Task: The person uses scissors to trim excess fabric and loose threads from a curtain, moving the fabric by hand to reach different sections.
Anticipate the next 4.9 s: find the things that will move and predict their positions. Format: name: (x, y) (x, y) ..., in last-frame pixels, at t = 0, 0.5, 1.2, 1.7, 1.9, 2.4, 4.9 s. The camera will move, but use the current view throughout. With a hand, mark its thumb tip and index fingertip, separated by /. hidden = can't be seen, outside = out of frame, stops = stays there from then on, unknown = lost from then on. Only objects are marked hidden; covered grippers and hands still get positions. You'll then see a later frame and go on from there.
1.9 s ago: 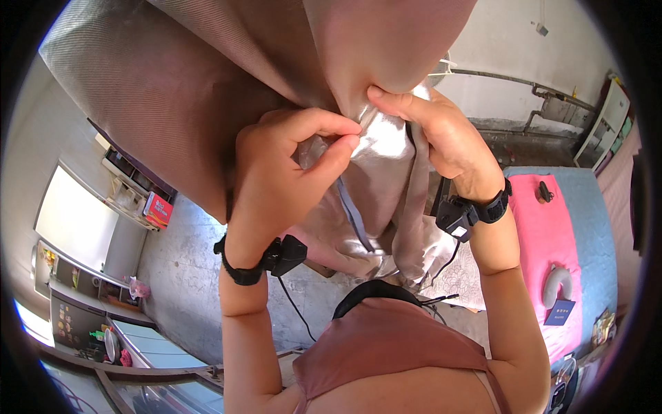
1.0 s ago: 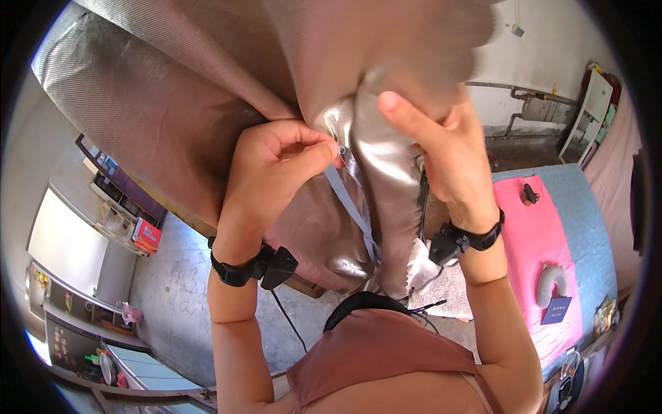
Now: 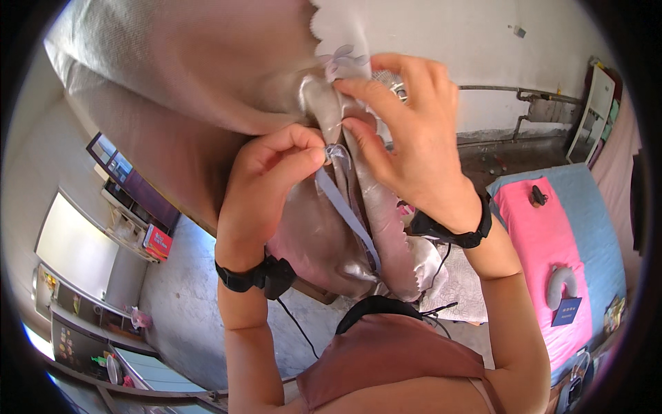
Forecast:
floral curtain with satin backing: (269, 114) (301, 102) (292, 164) (293, 163) (292, 165) (302, 167) (439, 136)
gray-blue ribbon: (344, 205) (289, 224) (186, 194) (206, 205) (219, 195) (229, 188) hidden
black slatted chair: (440, 218) (440, 218) (430, 233) (420, 229) (422, 229) (467, 250) (482, 332)
left hand: (317, 149)/(324, 156) (253, 161)/(259, 162) (146, 166)/(141, 169) (160, 176)/(155, 172) (168, 170)/(164, 173) (172, 167)/(169, 164) (404, 40)/(395, 39)
right hand: (374, 117)/(360, 86) (273, 203)/(251, 167) (448, 199)/(443, 204) (415, 214)/(410, 229) (416, 213)/(409, 222) (487, 221)/(479, 234) (535, 184)/(533, 186)

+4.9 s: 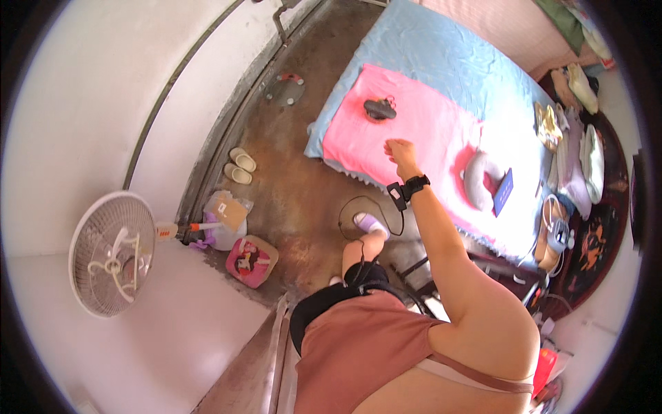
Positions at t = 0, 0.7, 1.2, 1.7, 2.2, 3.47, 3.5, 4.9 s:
floral curtain with satin backing: (248, 378) (270, 322) (286, 283) outside outside hidden hidden hidden
black-handled scissors: (389, 102) (389, 102) (393, 83) (306, 113) outside outside outside hidden
right hand: (384, 136)/(382, 139) (391, 110)/(390, 110) (400, 88)/(396, 87) (313, 111)/(306, 104) outside unknown

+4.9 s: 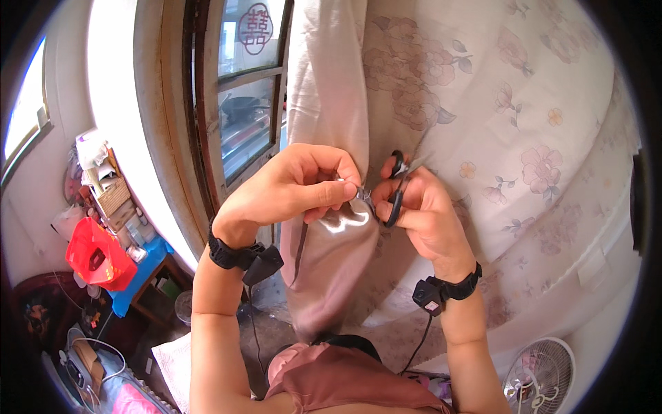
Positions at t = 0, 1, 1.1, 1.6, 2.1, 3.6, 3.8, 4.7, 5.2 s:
floral curtain with satin backing: (434, 155) (401, 165) (401, 165) (398, 168) (395, 169) (401, 173) (403, 172) (395, 165) (391, 165)
gray-blue ribbon: (360, 199) (308, 195) (308, 196) (304, 201) (298, 202) (295, 204) (297, 202) (293, 205) (288, 200)
black-handled scissors: (401, 178) (353, 256) (352, 256) (352, 261) (347, 260) (347, 261) (347, 258) (347, 236) (335, 251)
left hand: (354, 191)/(346, 195) (301, 182)/(306, 190) (300, 182)/(304, 190) (298, 184)/(300, 193) (293, 187)/(296, 194) (290, 186)/(296, 195) (293, 184)/(296, 195) (287, 179)/(294, 188) (283, 179)/(290, 186)
right hand: (382, 201)/(388, 168) (405, 289)/(364, 326) (405, 288)/(363, 325) (407, 291)/(366, 330) (402, 293)/(363, 329) (405, 292)/(368, 329) (402, 289)/(366, 327) (394, 271)/(356, 301) (382, 284)/(353, 316)

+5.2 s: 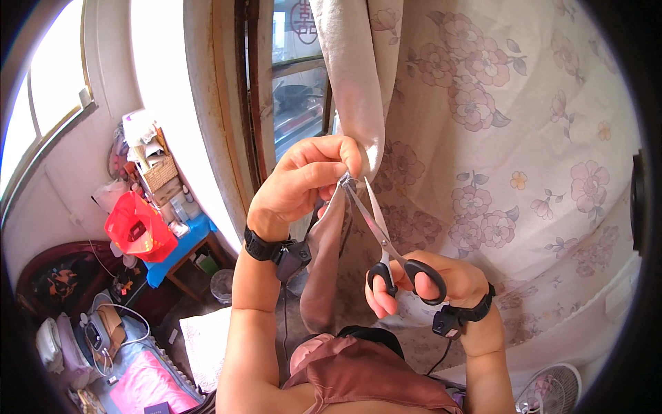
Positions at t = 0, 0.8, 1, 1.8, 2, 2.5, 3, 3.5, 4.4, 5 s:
floral curtain with satin backing: (450, 166) (442, 166) (439, 166) (429, 154) (428, 157) (427, 158) (431, 164) stops
gray-blue ribbon: (346, 189) (331, 186) (336, 188) (328, 179) (330, 184) (326, 185) (329, 187) (327, 185) (327, 192) (328, 191)
black-handled scissors: (387, 245) (367, 245) (366, 243) (362, 235) (361, 236) (365, 241) (362, 246) (359, 244) stops
left hand: (343, 168)/(349, 176) (329, 168)/(337, 177) (331, 170)/(337, 177) (329, 198)/(317, 166) (334, 197)/(324, 176) (320, 186)/(313, 180) (322, 190)/(315, 185) (320, 192)/(314, 186) (321, 194)/(313, 189) (323, 197)/(315, 193)
right hand: (429, 284)/(393, 313) (404, 285)/(374, 311) (390, 288)/(371, 299) (388, 281)/(364, 293) (390, 283)/(362, 295) (398, 288)/(367, 298) (398, 288)/(366, 305) (398, 286)/(366, 309) stops

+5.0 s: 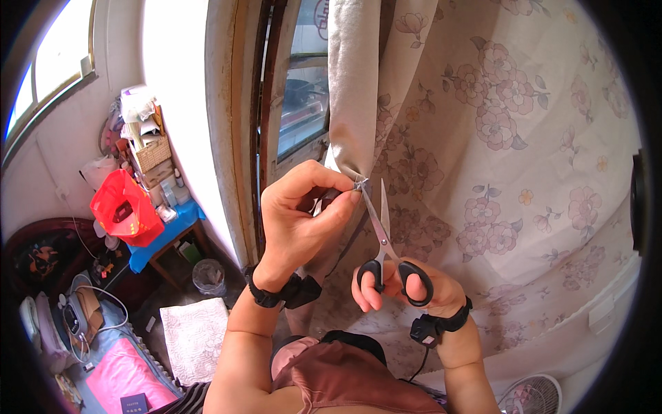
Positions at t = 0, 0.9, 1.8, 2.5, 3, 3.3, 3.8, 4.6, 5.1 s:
floral curtain with satin backing: (460, 176) (460, 176) (465, 185) (476, 186) (488, 172) (499, 172) (475, 159) (465, 162) (467, 164)
gray-blue ribbon: (359, 188) (362, 192) (375, 203) (392, 206) (412, 191) (405, 179) (373, 163) (362, 157) (363, 155)
black-handled scissors: (385, 244) (383, 248) (401, 178) (436, 163) (453, 132) (439, 117) (470, 160) (397, 226) (395, 220)
left hand: (352, 194)/(346, 190) (353, 197)/(351, 190) (370, 206)/(363, 197) (380, 185)/(378, 180) (393, 180)/(389, 171) (401, 181)/(403, 175) (368, 144)/(366, 151) (346, 140)/(347, 148) (347, 142)/(350, 147)
right hand: (428, 285)/(382, 310) (390, 295)/(377, 291) (389, 217)/(401, 187) (413, 204)/(423, 170) (434, 175)/(443, 133) (428, 162)/(434, 122) (462, 203)/(449, 191) (435, 273)/(414, 276) (431, 268)/(413, 271)

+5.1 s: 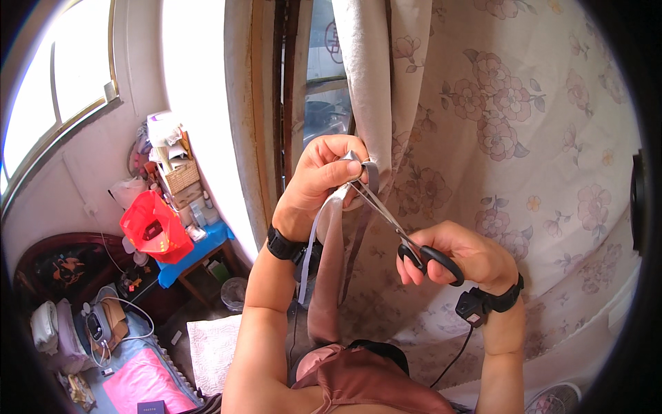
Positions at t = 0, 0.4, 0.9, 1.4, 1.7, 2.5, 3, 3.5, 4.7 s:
floral curtain with satin backing: (465, 176) (461, 173) (458, 171) (459, 170) (455, 170) (449, 171) (450, 172) (448, 175) (491, 231)
gray-blue ribbon: (369, 176) (367, 174) (364, 174) (361, 176) (358, 177) (348, 179) (346, 182) (349, 185) (352, 317)
black-handled scissors: (400, 233) (398, 231) (395, 230) (391, 234) (387, 235) (376, 236) (375, 236) (393, 221) (423, 160)
left hand: (353, 165)/(358, 169) (352, 165)/(357, 169) (348, 166)/(355, 167) (345, 166)/(350, 173) (341, 168)/(347, 173) (329, 174)/(334, 176) (328, 175)/(334, 177) (337, 173)/(340, 178) (355, 273)/(344, 249)
right hand: (431, 275)/(421, 281) (429, 272)/(420, 280) (418, 272)/(415, 284) (415, 274)/(410, 286) (417, 278)/(411, 287) (409, 280)/(403, 291) (394, 288)/(393, 278) (400, 274)/(399, 268) (404, 218)/(418, 179)

